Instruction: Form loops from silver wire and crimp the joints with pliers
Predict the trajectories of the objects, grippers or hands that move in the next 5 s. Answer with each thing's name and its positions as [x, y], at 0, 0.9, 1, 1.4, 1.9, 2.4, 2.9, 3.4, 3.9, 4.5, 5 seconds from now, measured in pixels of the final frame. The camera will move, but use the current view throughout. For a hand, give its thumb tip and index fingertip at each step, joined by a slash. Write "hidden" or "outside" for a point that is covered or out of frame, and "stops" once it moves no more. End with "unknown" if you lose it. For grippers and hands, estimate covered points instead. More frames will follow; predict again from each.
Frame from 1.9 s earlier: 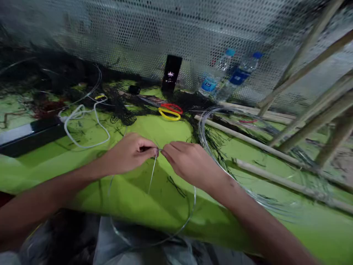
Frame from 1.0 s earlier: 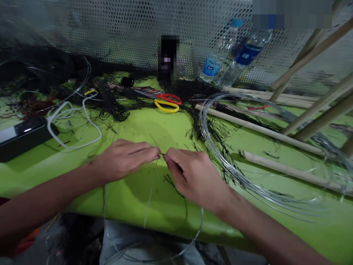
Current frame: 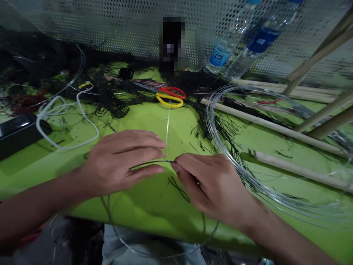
silver wire loop: [163, 208] [159, 210] [159, 211] [161, 214] [162, 216] [163, 216] [159, 212] [158, 215] [160, 216] [162, 214] [159, 217]
left hand: [162, 166]/[164, 159] [162, 163]/[164, 163] [163, 164]/[164, 167] [160, 160]/[163, 172] [162, 165]/[162, 163] [166, 162]/[157, 155] [157, 164]/[166, 160] [166, 166]/[162, 177] [164, 165]/[158, 171] [163, 167]/[166, 160] [168, 160]/[158, 172]

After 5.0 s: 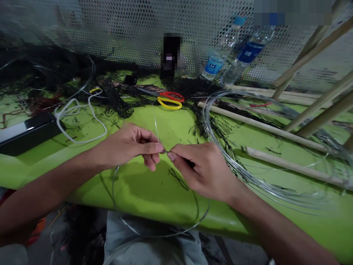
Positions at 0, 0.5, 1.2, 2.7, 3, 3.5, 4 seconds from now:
left hand: [169, 147]/[161, 159] [158, 149]/[167, 145] [165, 151]/[168, 150] [168, 147]/[160, 144] [157, 148]/[169, 147] [161, 149]/[168, 148] [165, 148]/[162, 158]
right hand: [174, 156]/[181, 168] [178, 152]/[188, 167] [179, 151]/[184, 166] [173, 153]/[183, 167] [176, 152]/[187, 166] [178, 152]/[188, 168] [175, 152]/[180, 166]

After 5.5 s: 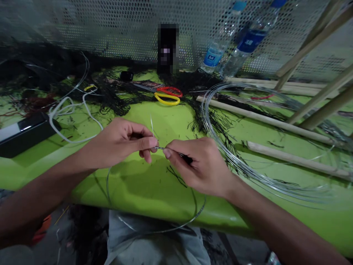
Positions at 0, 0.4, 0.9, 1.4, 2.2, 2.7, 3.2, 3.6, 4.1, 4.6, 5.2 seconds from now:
silver wire loop: [157, 189] [157, 186] [158, 184] [158, 185] [154, 190] [160, 184] [157, 182] [157, 185] [158, 183] [155, 186] [157, 182]
left hand: [160, 141]/[155, 152] [157, 148]/[160, 143] [158, 144]/[163, 139] [159, 144]/[162, 145] [161, 143]/[157, 150] [153, 142]/[162, 145] [156, 144]/[169, 140] [157, 142]/[164, 148] [158, 142]/[159, 139] [157, 146]/[161, 144] [153, 140]/[151, 136]
right hand: [170, 153]/[179, 166] [171, 146]/[185, 163] [172, 145]/[184, 162] [169, 143]/[181, 161] [165, 148]/[178, 164] [172, 140]/[176, 157] [171, 143]/[181, 161] [168, 144]/[174, 160] [169, 141]/[173, 158] [167, 143]/[171, 159] [171, 138]/[174, 154]

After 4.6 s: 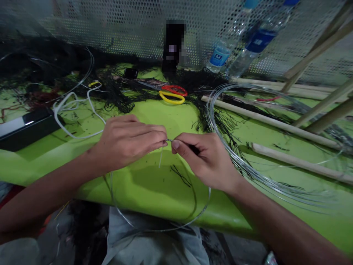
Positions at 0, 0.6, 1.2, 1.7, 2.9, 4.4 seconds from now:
left hand: [163, 144]/[167, 143] [160, 138]/[158, 134] [159, 145]/[178, 136] [165, 145]/[175, 137] [172, 140]/[165, 146] [167, 138]/[165, 134]
right hand: [173, 141]/[177, 158] [178, 137]/[180, 153] [182, 139]/[185, 156] [179, 143]/[188, 161] [172, 145]/[179, 161] [180, 139]/[183, 152]

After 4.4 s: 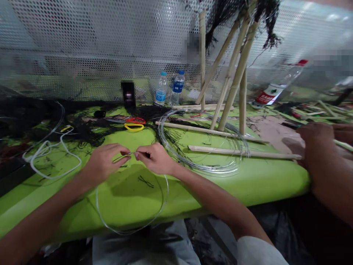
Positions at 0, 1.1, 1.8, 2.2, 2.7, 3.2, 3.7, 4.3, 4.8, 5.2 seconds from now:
silver wire loop: [132, 193] [129, 185] stops
left hand: [130, 156]/[130, 154] [120, 162]/[126, 160] [128, 159]/[131, 163] [128, 159]/[127, 157] [129, 158]/[127, 162] [120, 163]/[124, 161] [121, 161]/[124, 157] [126, 158]/[130, 154] [126, 156]/[128, 162] [125, 160]/[128, 160]
right hand: [137, 154]/[143, 162] [136, 156]/[144, 167] [134, 157]/[138, 167] [134, 155]/[140, 166] [132, 159]/[141, 168] [135, 155]/[139, 166] stops

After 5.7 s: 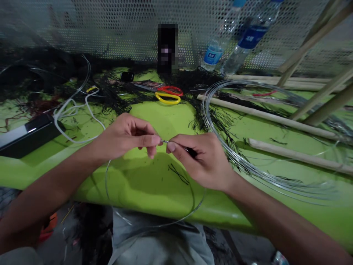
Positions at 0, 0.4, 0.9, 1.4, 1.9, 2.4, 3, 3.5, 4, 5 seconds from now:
silver wire loop: [156, 184] [157, 180] [157, 180] [156, 179] [156, 181] [156, 182] [156, 182] [163, 159] [158, 166] [156, 165]
left hand: [166, 138]/[157, 150] [157, 138]/[154, 134] [154, 140]/[157, 138] [161, 139]/[159, 142] [156, 140]/[157, 138] [154, 142]/[156, 141] [156, 140]/[158, 139] [131, 100]/[141, 96] [143, 119]/[147, 122] [119, 99]/[126, 96]
right hand: [168, 144]/[177, 161] [171, 139]/[173, 156] [170, 141]/[173, 157] [169, 141]/[174, 156] [168, 142]/[168, 155] [167, 143]/[168, 156] [168, 142]/[171, 156] [184, 121]/[181, 127] [178, 132]/[174, 132] [168, 144]/[168, 144]

